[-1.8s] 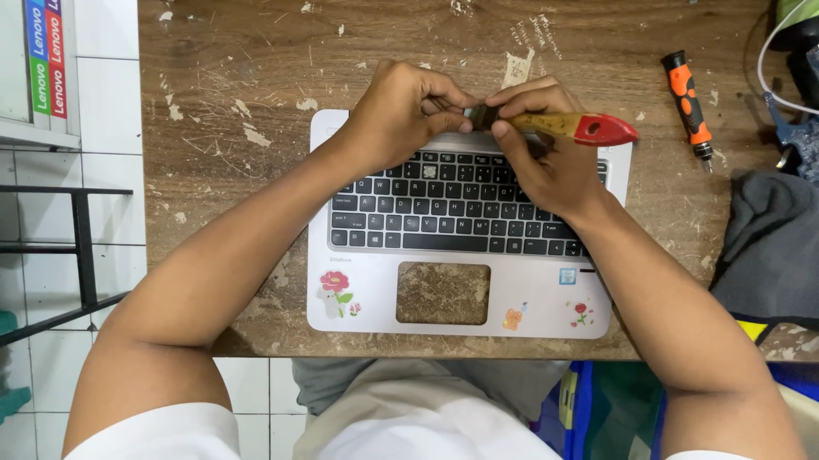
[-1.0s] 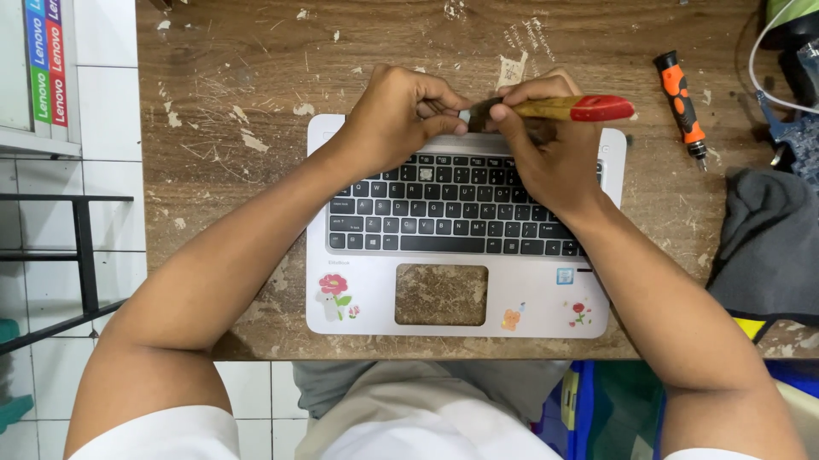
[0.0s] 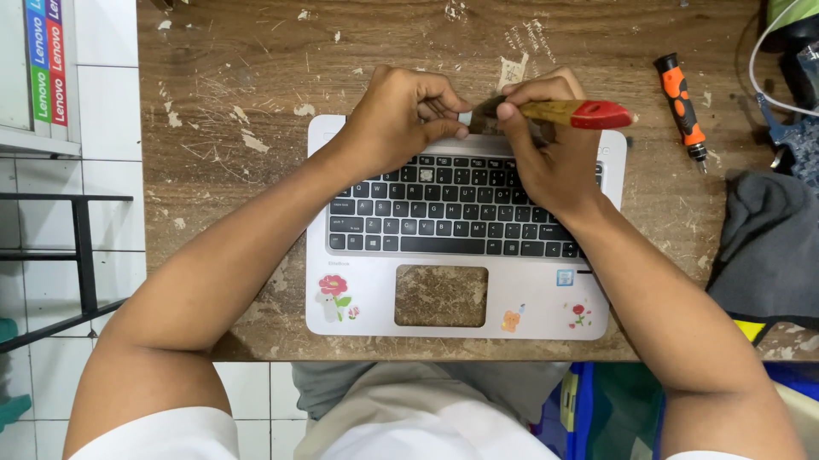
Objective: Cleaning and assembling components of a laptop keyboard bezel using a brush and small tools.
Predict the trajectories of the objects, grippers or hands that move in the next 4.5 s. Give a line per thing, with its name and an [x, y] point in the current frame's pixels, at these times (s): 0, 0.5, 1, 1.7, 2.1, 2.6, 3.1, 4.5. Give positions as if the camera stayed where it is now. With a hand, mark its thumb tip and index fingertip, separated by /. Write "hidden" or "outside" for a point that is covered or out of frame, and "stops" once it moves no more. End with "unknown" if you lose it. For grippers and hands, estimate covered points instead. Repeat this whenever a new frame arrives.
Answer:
left hand: [467, 133]/[467, 123] [469, 137]/[474, 117] [469, 130]/[479, 111] [470, 131]/[466, 126] [464, 137]/[479, 112] [466, 130]/[480, 110] [469, 129]/[479, 109] [469, 130]/[472, 114]
right hand: [502, 105]/[509, 98] [492, 117]/[497, 107] [498, 109]/[502, 99] [507, 103]/[516, 98] [495, 117]/[503, 109] [494, 117]/[502, 107] [488, 121]/[495, 113] [493, 114]/[500, 106]

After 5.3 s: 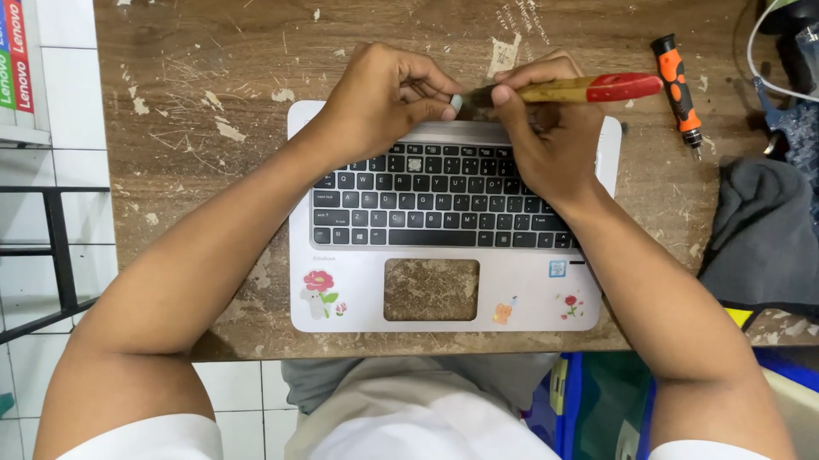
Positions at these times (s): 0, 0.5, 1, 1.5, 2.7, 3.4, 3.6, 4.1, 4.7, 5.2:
wooden brush with red handle tip: [559, 92] [547, 90] [552, 103] [542, 103] [542, 117] [536, 120] [543, 110] [535, 119] [554, 113] [550, 113]
left hand: [458, 117]/[462, 100] [459, 118]/[463, 101] [458, 115]/[462, 103] [457, 118]/[462, 104] [458, 117]/[461, 103] [457, 114]/[461, 102] [459, 116]/[461, 103] [459, 115]/[466, 99] [460, 120]/[454, 102] [464, 134]/[452, 102]
right hand: [497, 86]/[508, 87] [484, 89]/[498, 90] [485, 99]/[499, 91] [478, 101]/[496, 92] [480, 100]/[499, 104] [477, 106]/[492, 105] [486, 94]/[499, 98] [477, 107]/[488, 107] [496, 97]/[502, 96] [493, 98]/[498, 100]

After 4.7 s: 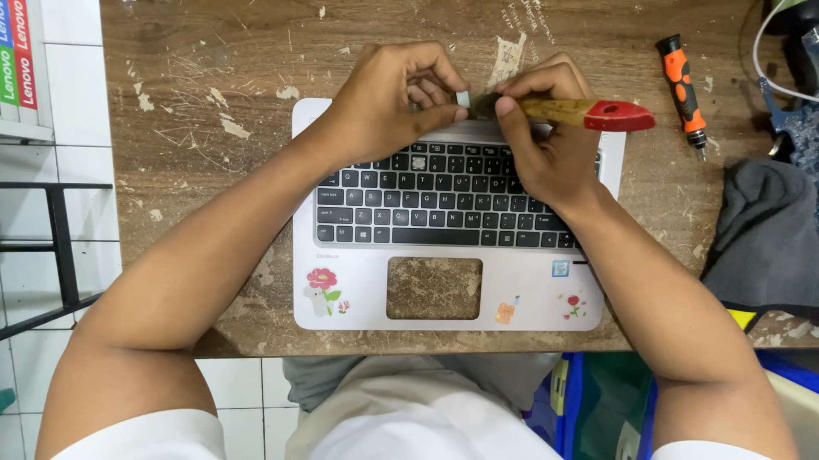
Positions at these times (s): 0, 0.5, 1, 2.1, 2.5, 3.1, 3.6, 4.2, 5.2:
wooden brush with red handle tip: [559, 111] [556, 112] [550, 114] [554, 109] [557, 116] [543, 111] [545, 122] [548, 119] [548, 107]
left hand: [465, 118]/[459, 101] [469, 132]/[457, 100] [465, 133]/[467, 108] [457, 114]/[474, 96] stops
right hand: [501, 95]/[507, 94] [498, 97]/[503, 99] [490, 103]/[497, 99] [496, 93]/[503, 91] [495, 99]/[504, 98] [489, 94]/[500, 97] [484, 109]/[494, 104] [493, 102]/[499, 99] [500, 90]/[501, 90]

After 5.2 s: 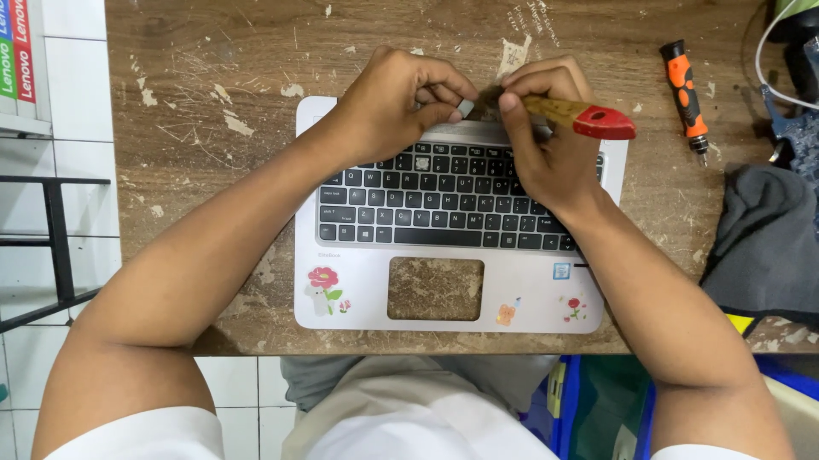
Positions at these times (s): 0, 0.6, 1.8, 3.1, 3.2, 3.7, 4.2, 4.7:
wooden brush with red handle tip: [554, 110] [565, 117] [664, 89] [621, 50] [619, 48] [606, 49] [573, 63] [577, 66]
small square keycap: [465, 107] [465, 110] [549, 93] [549, 93] [549, 93] [549, 93] [514, 95] [488, 97]
left hand: [461, 115]/[479, 102] [455, 121]/[476, 109] [468, 127]/[460, 120] [481, 143]/[492, 107] [485, 146]/[493, 111] [479, 123]/[473, 110] [479, 108]/[484, 90] [489, 109]/[484, 95]
right hand: [506, 92]/[508, 92] [507, 96]/[513, 99] [596, 61]/[596, 69] [556, 53]/[569, 49] [555, 53]/[568, 51] [542, 63]/[544, 57] [513, 80]/[523, 72] [513, 74]/[525, 72]

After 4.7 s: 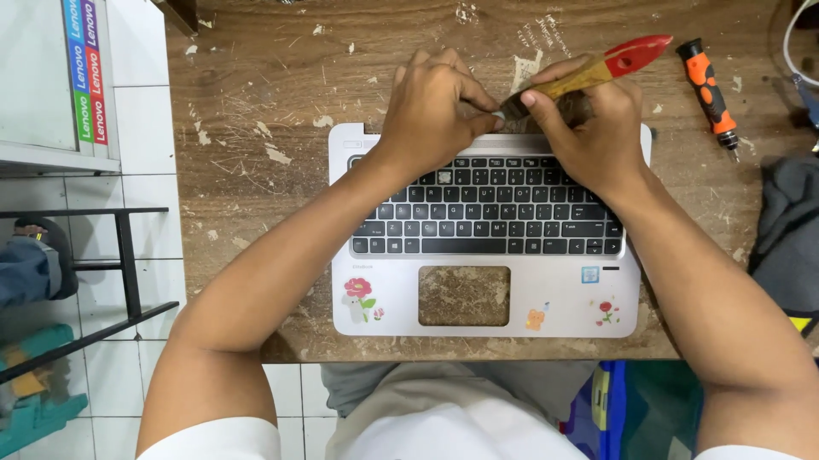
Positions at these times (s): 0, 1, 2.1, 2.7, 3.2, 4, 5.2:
wooden brush with red handle tip: [586, 77] [596, 123] [580, 132] [589, 116] [572, 120] [575, 118] [566, 118]
small square keycap: [498, 115] [496, 92] [490, 103] [488, 105] [486, 107] [493, 113] [481, 119]
left hand: [505, 122]/[500, 110] [492, 127]/[500, 113] [493, 150]/[490, 121] [490, 147]/[483, 126] [489, 148]/[480, 127] [489, 149]/[484, 124] [486, 140]/[485, 123]
right hand: [525, 89]/[536, 87] [525, 122]/[535, 109] [523, 130]/[524, 116] [535, 115]/[533, 103] [523, 119]/[521, 111] [525, 117]/[524, 110] [515, 123]/[515, 111]

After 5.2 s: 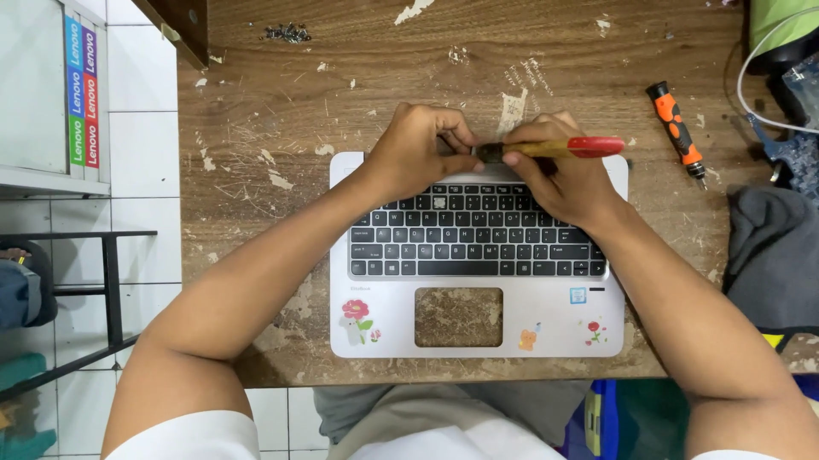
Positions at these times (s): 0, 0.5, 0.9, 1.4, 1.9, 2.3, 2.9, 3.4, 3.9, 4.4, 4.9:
wooden brush with red handle tip: [550, 149] [561, 143] [562, 146] [547, 159] [555, 147] [560, 156] [568, 146] [574, 152] [578, 152] [560, 161] [527, 168]
left hand: [478, 169]/[476, 153] [479, 168]/[481, 149] [478, 168]/[482, 151] [478, 169]/[482, 152] [477, 168]/[478, 156] [477, 169]/[478, 155] [481, 168]/[479, 153] [476, 150]/[475, 143] [486, 161]/[487, 138] [487, 171]/[485, 145] [478, 147]/[492, 129]
right hand: [504, 153]/[504, 143] [515, 143]/[516, 129] [515, 145]/[513, 132] [500, 162]/[499, 147] [510, 147]/[508, 137] [507, 158]/[506, 143] [519, 143]/[515, 130] [521, 145]/[519, 135] [523, 146]/[526, 135] [509, 155]/[509, 148] [493, 160]/[501, 142]

